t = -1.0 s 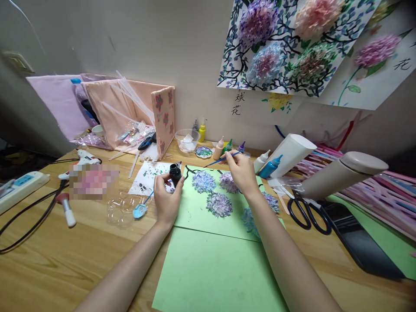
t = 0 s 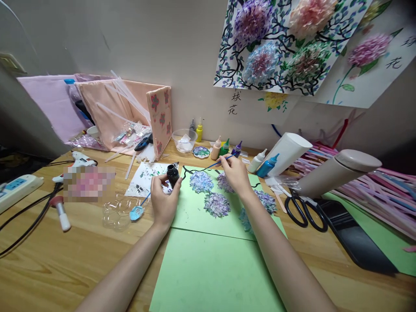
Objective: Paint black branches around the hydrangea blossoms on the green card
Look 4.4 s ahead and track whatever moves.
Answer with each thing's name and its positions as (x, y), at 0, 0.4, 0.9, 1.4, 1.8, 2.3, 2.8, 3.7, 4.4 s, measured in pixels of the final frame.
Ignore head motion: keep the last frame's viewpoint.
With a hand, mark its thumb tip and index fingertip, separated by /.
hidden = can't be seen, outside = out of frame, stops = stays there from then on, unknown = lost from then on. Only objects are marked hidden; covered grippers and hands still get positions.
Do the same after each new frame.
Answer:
blue-handled paintbrush: (220, 161) (222, 161) (225, 162) (227, 160) (222, 156) (209, 163) (211, 164) (233, 149) (212, 160)
right hand: (221, 156)/(216, 161) (224, 156)/(219, 161) (226, 156)/(221, 160) (229, 155)/(225, 160) (225, 152)/(218, 157) (210, 159)/(204, 166) (213, 159)/(208, 165) (237, 142)/(225, 150) (216, 151)/(205, 160)

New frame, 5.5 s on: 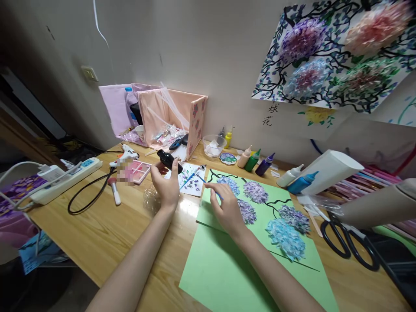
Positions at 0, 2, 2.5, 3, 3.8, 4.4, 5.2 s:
small black paint bottle: (168, 161) (203, 175) (206, 178) (209, 182) (211, 184) (209, 180) (210, 180)
blue-handled paintbrush: hidden hidden hidden hidden (254, 176) (313, 195) (276, 194)
left hand: (176, 160)/(167, 164) (206, 181)/(199, 174) (209, 183)/(204, 176) (212, 186)/(209, 177) (210, 187)/(210, 180) (212, 185)/(206, 181) (213, 186)/(206, 182)

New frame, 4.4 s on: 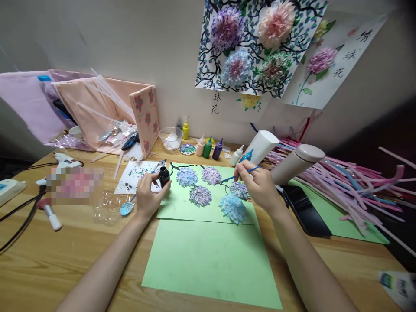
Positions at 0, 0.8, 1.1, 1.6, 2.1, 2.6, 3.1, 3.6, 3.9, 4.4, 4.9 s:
small black paint bottle: (164, 178) (165, 178) (165, 177) (165, 178) (165, 178) (165, 178) (165, 177) (165, 177) (164, 178) (165, 178) (177, 188)
blue-handled paintbrush: (240, 174) (220, 178) (217, 178) (217, 180) (218, 179) (221, 178) (226, 176) (230, 176) (233, 176) (236, 173) (242, 174)
left hand: (168, 182)/(161, 179) (169, 183)/(162, 180) (169, 183)/(162, 180) (169, 183)/(162, 180) (169, 183)/(162, 180) (169, 183)/(162, 180) (169, 183)/(162, 180) (168, 183)/(161, 180) (168, 183)/(162, 181) (169, 183)/(162, 180) (178, 192)/(176, 183)
right hand: (237, 165)/(236, 178) (222, 174)/(216, 180) (221, 173)/(217, 180) (220, 174)/(216, 180) (220, 174)/(215, 179) (222, 173)/(218, 180) (225, 172)/(221, 178) (227, 172)/(225, 179) (229, 172)/(229, 181) (234, 170)/(236, 180) (250, 167)/(240, 174)

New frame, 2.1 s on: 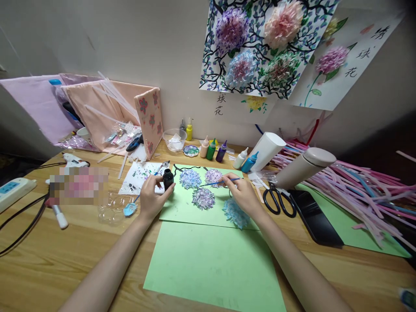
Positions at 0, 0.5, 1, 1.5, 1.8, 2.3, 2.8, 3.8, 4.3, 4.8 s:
small black paint bottle: (168, 179) (168, 180) (167, 178) (168, 179) (167, 180) (168, 180) (180, 190) (184, 192) (172, 185) (172, 185)
blue-handled paintbrush: (221, 182) (224, 181) (229, 179) (233, 180) (236, 180) (240, 177) (245, 178) (232, 191) (223, 181) (220, 184)
left hand: (172, 185)/(165, 182) (172, 185)/(165, 182) (172, 185)/(165, 182) (171, 184)/(164, 182) (171, 184)/(164, 182) (172, 184)/(165, 182) (181, 194)/(178, 185) (178, 195)/(180, 187) (175, 188)/(171, 180) (176, 188)/(172, 181)
right hand: (223, 177)/(218, 182) (225, 176)/(221, 183) (228, 175)/(224, 181) (230, 175)/(228, 182) (233, 175)/(232, 185) (238, 173)/(240, 184) (254, 171)/(243, 178) (240, 186)/(231, 193) (228, 175)/(221, 181) (223, 178)/(218, 185)

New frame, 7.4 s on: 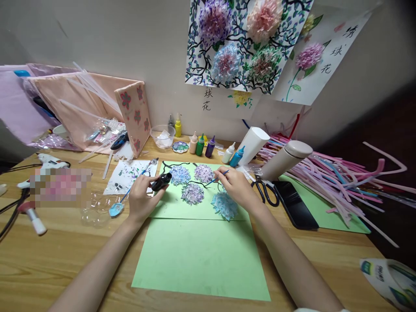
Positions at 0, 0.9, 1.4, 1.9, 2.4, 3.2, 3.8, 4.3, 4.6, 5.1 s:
blue-handled paintbrush: (218, 176) (223, 174) (225, 174) (233, 170) (227, 173) (229, 173) (227, 174) (228, 174) stops
right hand: (215, 172)/(216, 180) (220, 169)/(221, 179) (223, 169)/(224, 179) (233, 161)/(229, 172) (224, 165)/(221, 175) (225, 166)/(227, 179) (224, 166)/(223, 177) (224, 166)/(224, 178) (225, 166)/(227, 179) (226, 166)/(229, 180)

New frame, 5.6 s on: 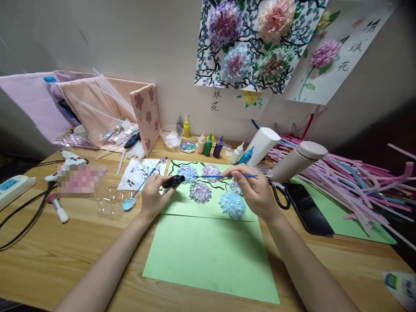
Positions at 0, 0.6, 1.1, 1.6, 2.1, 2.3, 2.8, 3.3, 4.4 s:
small black paint bottle: (173, 182) (177, 184) (164, 178) (166, 177) (175, 182) (176, 184) (175, 183) stops
blue-handled paintbrush: (228, 176) (214, 185) (228, 176) (233, 175) (223, 176) (218, 181) (232, 175) (235, 173) (235, 173)
left hand: (174, 185)/(172, 178) (173, 187)/(175, 180) (169, 181)/(163, 175) (170, 180)/(163, 175) (173, 186)/(172, 179) stops
right hand: (235, 172)/(223, 176) (219, 185)/(211, 188) (233, 170)/(223, 178) (231, 168)/(228, 178) (238, 168)/(225, 176) (229, 173)/(217, 179) (246, 166)/(230, 173) (235, 162)/(229, 175) (236, 161)/(232, 175)

